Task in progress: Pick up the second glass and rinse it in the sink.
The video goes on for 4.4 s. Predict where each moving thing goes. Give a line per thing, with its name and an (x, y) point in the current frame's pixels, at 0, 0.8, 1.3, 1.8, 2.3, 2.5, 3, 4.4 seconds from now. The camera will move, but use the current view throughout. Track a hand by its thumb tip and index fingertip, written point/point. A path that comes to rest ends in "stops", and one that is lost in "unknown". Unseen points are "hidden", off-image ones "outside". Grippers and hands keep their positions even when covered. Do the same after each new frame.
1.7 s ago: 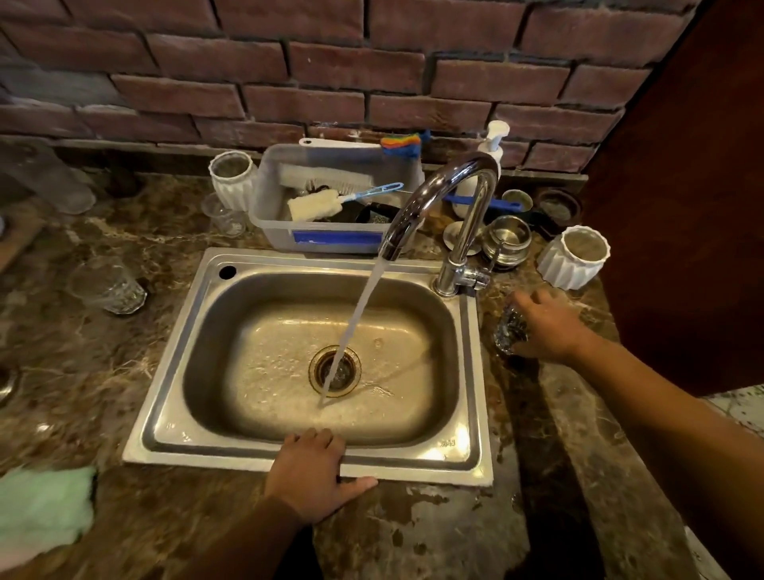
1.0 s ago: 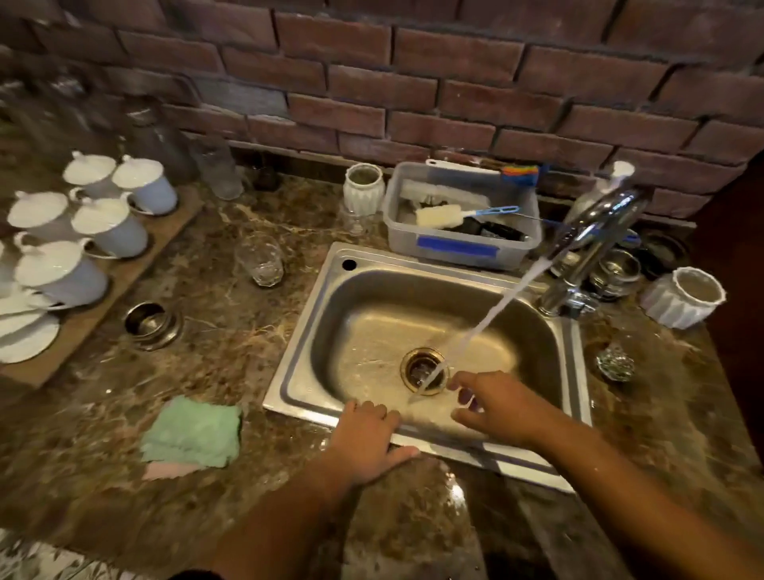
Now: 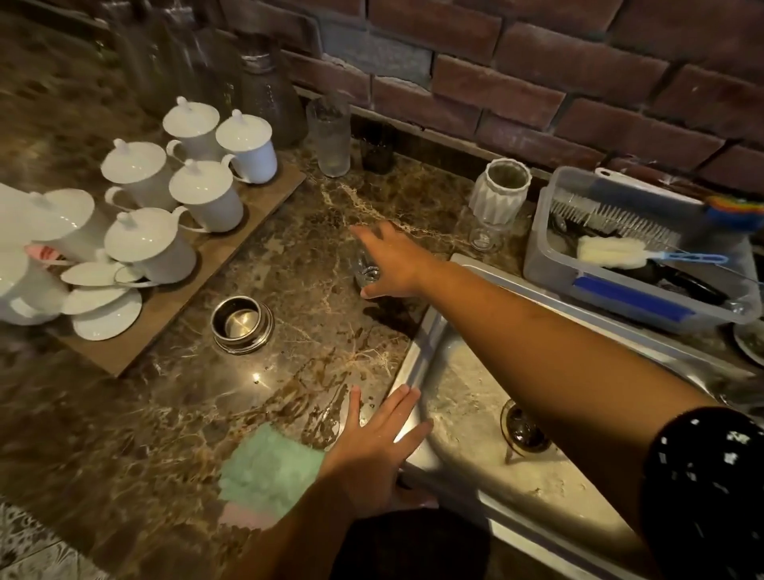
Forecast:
clear faceted drinking glass: (368, 263) (592, 434) (698, 499) (694, 449) (664, 445) (659, 439) (649, 434) (689, 423)
left hand: (432, 500)/(425, 422) (511, 546)/(463, 474) (612, 507)/(597, 505) (668, 420)/(689, 455) (650, 412)/(662, 444) (650, 401)/(649, 428) (638, 397)/(642, 418) (684, 405)/(703, 436)
right hand: (365, 293)/(353, 226) (587, 486)/(572, 390) (702, 541)/(696, 438) (707, 483)/(744, 405) (701, 457)/(701, 418) (701, 458)/(685, 416) (670, 472)/(651, 452) (700, 450)/(680, 458)

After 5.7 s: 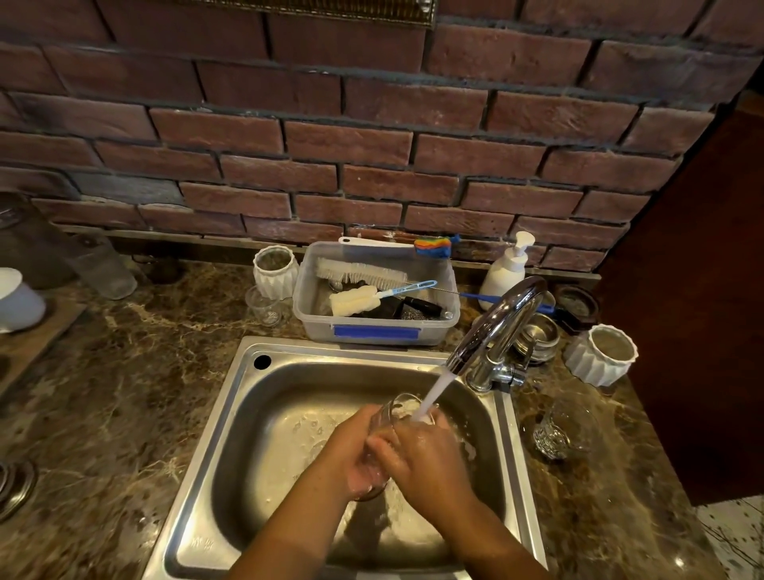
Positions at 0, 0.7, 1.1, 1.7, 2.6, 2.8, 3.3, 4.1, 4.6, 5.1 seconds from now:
clear faceted drinking glass: (396, 426) (396, 422) (400, 413) (400, 406) (400, 427) (395, 412) (393, 413) (386, 428) (387, 421) (391, 420)
left hand: (393, 411)/(401, 423) (376, 396)/(390, 411) (398, 402)/(408, 411) (390, 390)/(404, 400) (385, 388)/(397, 400) (388, 403)/(397, 409) (390, 403)/(398, 411) (364, 407)/(379, 417) (362, 406)/(380, 415) (378, 408)/(392, 418)
right hand: (370, 435)/(365, 440) (397, 395)/(384, 414) (378, 413)/(374, 425) (386, 402)/(378, 420) (398, 395)/(391, 406) (370, 415)/(366, 430) (373, 414)/(365, 432) (383, 419)/(368, 429) (376, 423)/(363, 435) (369, 422)/(363, 440)

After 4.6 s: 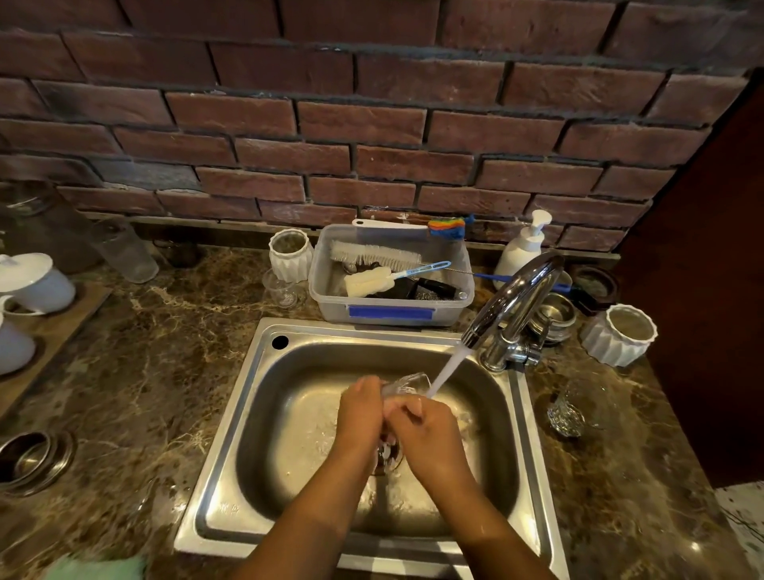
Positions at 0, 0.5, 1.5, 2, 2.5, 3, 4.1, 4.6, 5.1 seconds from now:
clear faceted drinking glass: (402, 396) (406, 395) (405, 401) (410, 398) (409, 416) (415, 415) (417, 404) (416, 405) (410, 404)
left hand: (378, 382)/(396, 391) (394, 384)/(408, 393) (396, 387)/(409, 397) (389, 376)/(404, 385) (396, 376)/(408, 385) (404, 380)/(412, 388) (397, 371)/(410, 382) (400, 372)/(410, 385) (407, 388)/(419, 402)
right hand: (392, 397)/(379, 408) (385, 396)/(380, 414) (389, 405)/(380, 424) (402, 391)/(384, 400) (412, 389)/(397, 390) (419, 385)/(403, 389) (415, 385)/(402, 382) (415, 379)/(399, 392) (387, 405)/(394, 391)

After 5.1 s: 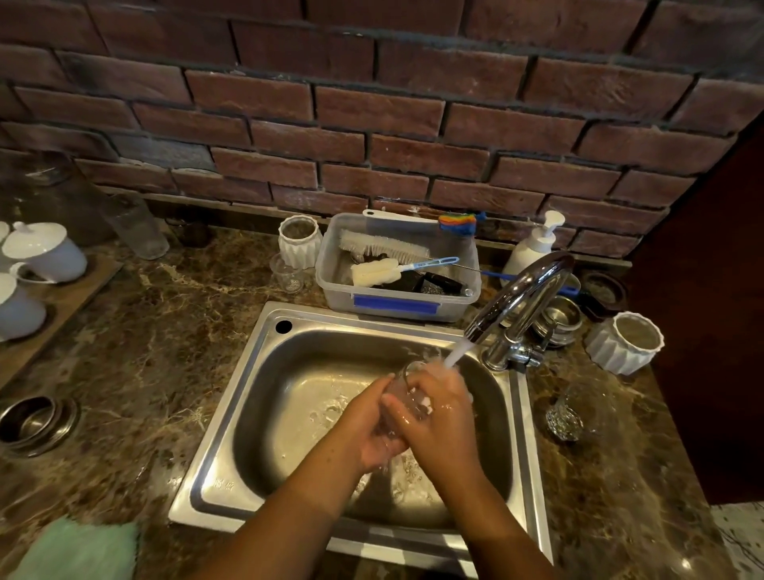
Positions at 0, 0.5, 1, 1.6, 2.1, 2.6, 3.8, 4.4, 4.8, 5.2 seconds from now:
clear faceted drinking glass: (408, 395) (417, 410) (416, 403) (418, 400) (417, 403) (413, 405) (411, 478) (388, 542) (395, 522) (422, 513)
left hand: (406, 379)/(418, 395) (401, 401)/(421, 406) (399, 364)/(409, 371) (406, 376)/(407, 366) (416, 377)/(413, 366) (408, 378)/(406, 364) (396, 418)/(426, 446) (375, 457)/(412, 501) (379, 473)/(415, 497) (409, 486)/(427, 492)
right hand: (385, 394)/(393, 380) (395, 408)/(424, 383) (389, 430)/(417, 376) (396, 435)/(421, 376) (398, 436)/(416, 377) (393, 439)/(412, 375) (412, 453)/(402, 446) (387, 499)/(373, 505) (390, 496)/(401, 464) (432, 529)/(417, 436)

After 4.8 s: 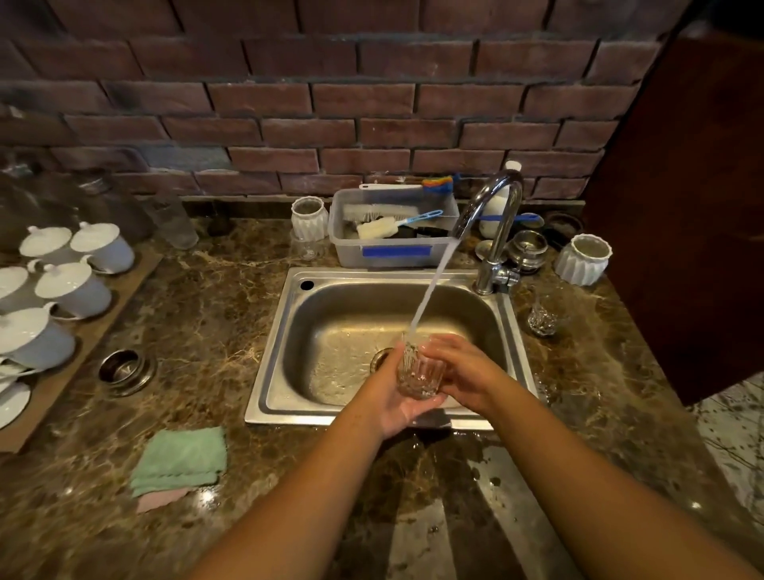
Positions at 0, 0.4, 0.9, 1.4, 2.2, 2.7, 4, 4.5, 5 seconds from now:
clear faceted drinking glass: (420, 370) (437, 354) (515, 361) (576, 357) (564, 364) (560, 372) stops
left hand: (404, 340)/(432, 360) (426, 337)/(440, 355) (469, 418)/(446, 378) (469, 424)/(443, 404) (472, 422)/(445, 409) (472, 422)/(443, 405) (468, 432)/(440, 415) (469, 431)/(442, 418) (450, 425)/(441, 401)
right hand: (414, 350)/(419, 343) (446, 359)/(427, 311) (520, 378)/(501, 335) (579, 374)/(562, 326) (567, 383)/(550, 333) (546, 309)/(545, 268) (506, 267)/(524, 251) (505, 270)/(523, 249) (456, 342)/(455, 332)

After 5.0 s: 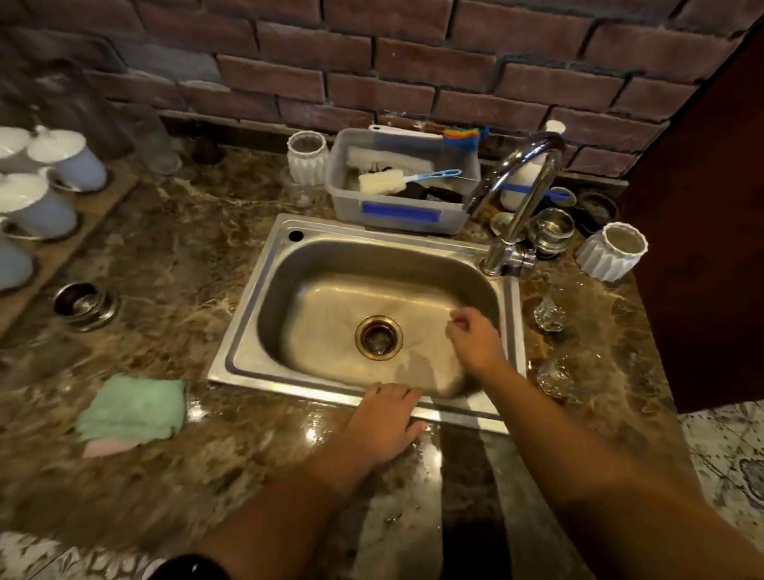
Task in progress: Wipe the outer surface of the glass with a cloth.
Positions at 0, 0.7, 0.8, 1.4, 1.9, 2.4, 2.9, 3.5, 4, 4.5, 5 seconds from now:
clear faceted drinking glass: (557, 379) (557, 379) (557, 379) (557, 379) (557, 379) hidden hidden (570, 380) (580, 382) (631, 353) (540, 360)
folded green and pink cloth: (131, 411) (165, 410) (166, 412) (170, 394) (237, 327) (472, 375) (652, 468) (652, 459) (641, 443) (677, 367) (601, 367)
left hand: (426, 417)/(421, 388) (123, 397)/(134, 359) (120, 409)/(138, 371) (129, 406)/(122, 395) (184, 320)/(206, 304) (478, 355)/(486, 344) (618, 408)/(612, 383) (577, 392)/(607, 364) (610, 404)/(619, 369) (715, 327)/(698, 299) (625, 335)/(612, 307)
right hand: (448, 328)/(449, 316) (153, 392)/(166, 376) (144, 399)/(161, 374) (159, 396)/(162, 383) (203, 326)/(239, 294) (506, 395)/(457, 335) (745, 515)/(638, 431) (720, 466)/(655, 435) (674, 448)/(667, 431) (664, 396)/(720, 323) (518, 416)/(544, 311)

